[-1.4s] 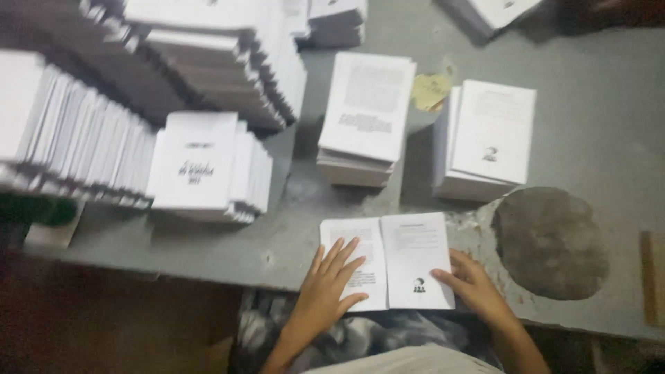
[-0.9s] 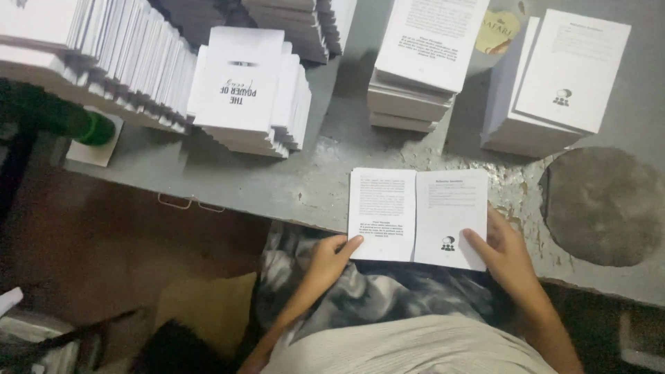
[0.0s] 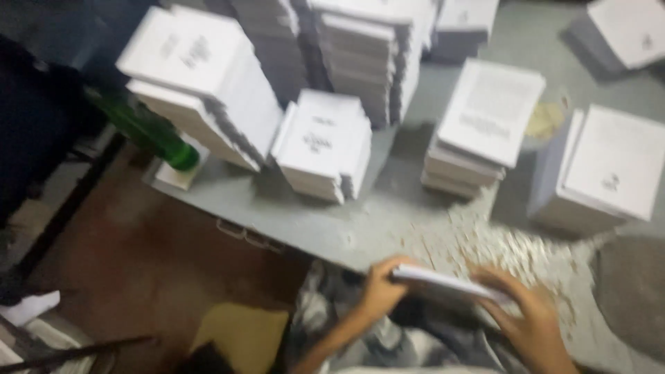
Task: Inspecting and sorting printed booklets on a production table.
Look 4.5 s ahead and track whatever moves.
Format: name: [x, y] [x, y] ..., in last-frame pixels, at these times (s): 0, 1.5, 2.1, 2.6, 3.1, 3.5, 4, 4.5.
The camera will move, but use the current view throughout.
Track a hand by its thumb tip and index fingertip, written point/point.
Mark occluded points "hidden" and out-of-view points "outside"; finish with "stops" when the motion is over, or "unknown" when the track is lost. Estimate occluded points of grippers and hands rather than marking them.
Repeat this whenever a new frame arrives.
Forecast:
white booklet with title page: [449, 286] [307, 125] [315, 136] stops
left hand: [414, 280]/[418, 270] [286, 232]/[290, 224] [278, 236]/[287, 232] [467, 123]/[485, 125] [494, 86]/[502, 108] [494, 110]/[503, 115] [494, 111]/[504, 114] [487, 119]/[492, 141]
right hand: [476, 302]/[472, 272] [317, 106]/[303, 93] [375, 102]/[364, 71] [503, 116]/[528, 77] [528, 127]/[526, 105] [531, 152]/[527, 115] [533, 134]/[526, 103] [554, 103]/[530, 89]

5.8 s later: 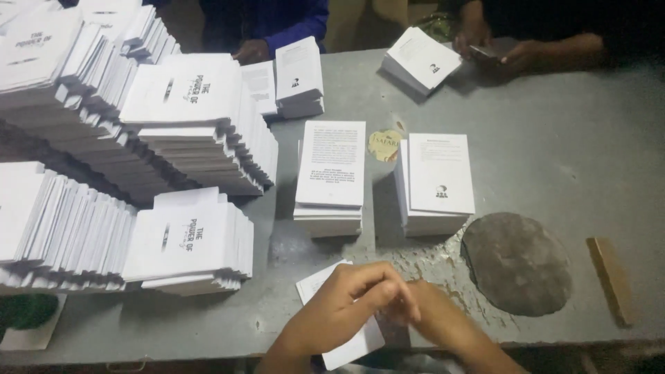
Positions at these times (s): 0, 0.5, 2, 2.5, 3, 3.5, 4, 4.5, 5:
white booklet with title page: [339, 316] [327, 297] [327, 297] [327, 297] [341, 314] [366, 304] [343, 330] [341, 327] [348, 311]
folded page section with illustration: [441, 172] [435, 173] [488, 184] [383, 278] [396, 296] hidden hidden hidden hidden
left hand: [401, 288]/[412, 315] [462, 196]/[473, 203] [405, 217]/[409, 194] [355, 319]/[361, 311] [327, 356]/[333, 373] [363, 373]/[365, 356] [306, 346]/[302, 331] [304, 351]/[295, 346] [304, 340]/[299, 327]
right hand: [395, 302]/[389, 298] [447, 145]/[454, 138] [516, 149]/[525, 137] [402, 287]/[391, 253] [403, 300]/[404, 275] [376, 344]/[373, 302] [368, 340]/[360, 315] [357, 329]/[353, 310] [373, 317]/[376, 307]

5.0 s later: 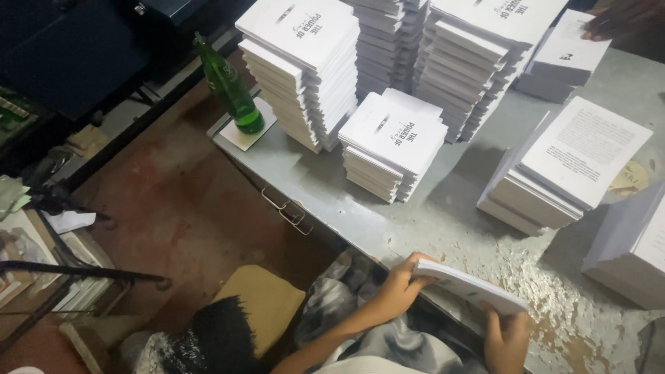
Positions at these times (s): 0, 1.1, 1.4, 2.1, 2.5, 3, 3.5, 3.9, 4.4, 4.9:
white booklet with title page: [470, 288] [402, 317] [400, 254] [391, 126] stops
stack of illustrated page sections: [631, 249] [631, 249] [631, 249] [631, 249] [631, 249] [631, 249] [631, 249] [631, 249] [631, 249] outside
left hand: [432, 279]/[434, 266] [376, 299]/[372, 286] [356, 216]/[365, 207] [359, 180]/[364, 168] [356, 182]/[364, 171] [357, 185]/[368, 178] [433, 220]/[450, 226] [546, 214]/[569, 221] [597, 303]/[603, 308] [601, 245]/[579, 224]
right hand: [490, 310]/[497, 306] [428, 321]/[410, 301] [432, 258]/[424, 245] [400, 135]/[423, 132] [397, 144]/[418, 139] [457, 201]/[477, 170] [622, 160]/outside [602, 162]/[647, 132] outside outside

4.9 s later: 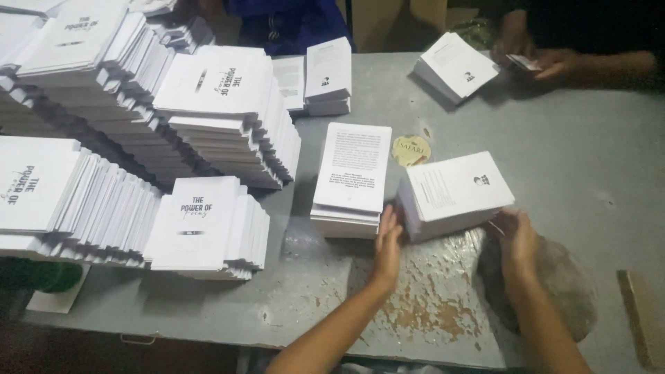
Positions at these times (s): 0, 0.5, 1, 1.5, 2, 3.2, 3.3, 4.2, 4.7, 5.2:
stack of illustrated page sections: [455, 194] [446, 204] stops
white booklet with title page: [353, 167] [353, 167] [353, 167] [353, 167] [350, 157] [351, 171] [351, 171] [355, 154] [345, 174] [332, 306]
left hand: [403, 231]/[390, 214] [437, 259]/[418, 236] [413, 225]/[408, 217] [347, 178]/[377, 171] [338, 167]/[354, 162] [340, 181]/[351, 170] [340, 182]/[353, 171] [341, 199]/[340, 222] [319, 187]/[344, 177] [223, 247]/[256, 272]
right hand: [520, 211]/[497, 209] [502, 191]/[482, 192] [505, 239]/[475, 241] [391, 153]/[411, 129] [366, 163]/[386, 129] [377, 182]/[383, 170] [377, 182]/[383, 170] [381, 181]/[372, 139] [381, 176]/[367, 167] [357, 294]/[355, 290]

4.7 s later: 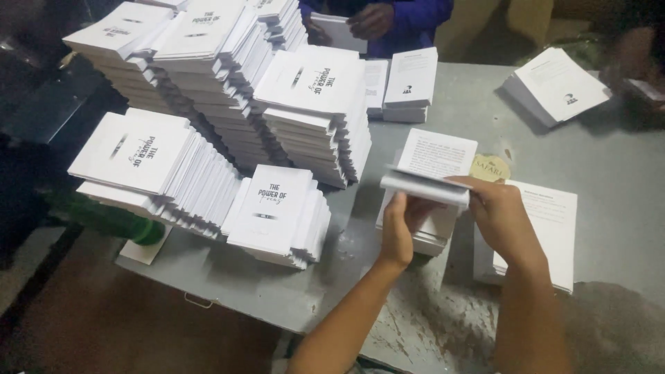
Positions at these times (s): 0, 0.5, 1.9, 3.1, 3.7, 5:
white booklet with title page: [428, 187] [390, 310] [392, 325] stops
white booklet with title page: [436, 158] [436, 158] [434, 169] [428, 178] [432, 172] [424, 182]
left hand: [397, 194]/[423, 189] [310, 238]/[339, 269] [426, 179]/[443, 177] [423, 184]/[432, 178] [432, 181]/[443, 201] [413, 196]/[433, 208]
right hand: [463, 195]/[449, 182] [413, 308]/[409, 304] [461, 190]/[466, 175] [458, 196]/[457, 182] [451, 196]/[456, 171] [455, 185]/[446, 177]

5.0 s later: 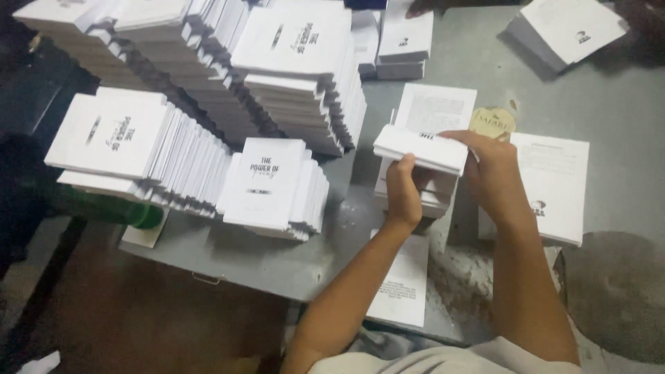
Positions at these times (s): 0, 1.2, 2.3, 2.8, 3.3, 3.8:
white booklet with title page: [422, 148] [395, 280] [410, 279] stops
white booklet with title page: [436, 109] [436, 109] [433, 132] [431, 140] stops
left hand: [410, 163]/[433, 174] [277, 228]/[299, 234] [383, 162]/[407, 171] [455, 134]/[450, 157] [437, 153]/[445, 165] [428, 155]/[439, 162]
right hand: [455, 148]/[445, 140] [393, 259]/[386, 242] [452, 128]/[474, 108] [464, 158]/[467, 146] [468, 173]/[456, 137] [469, 173]/[458, 140]

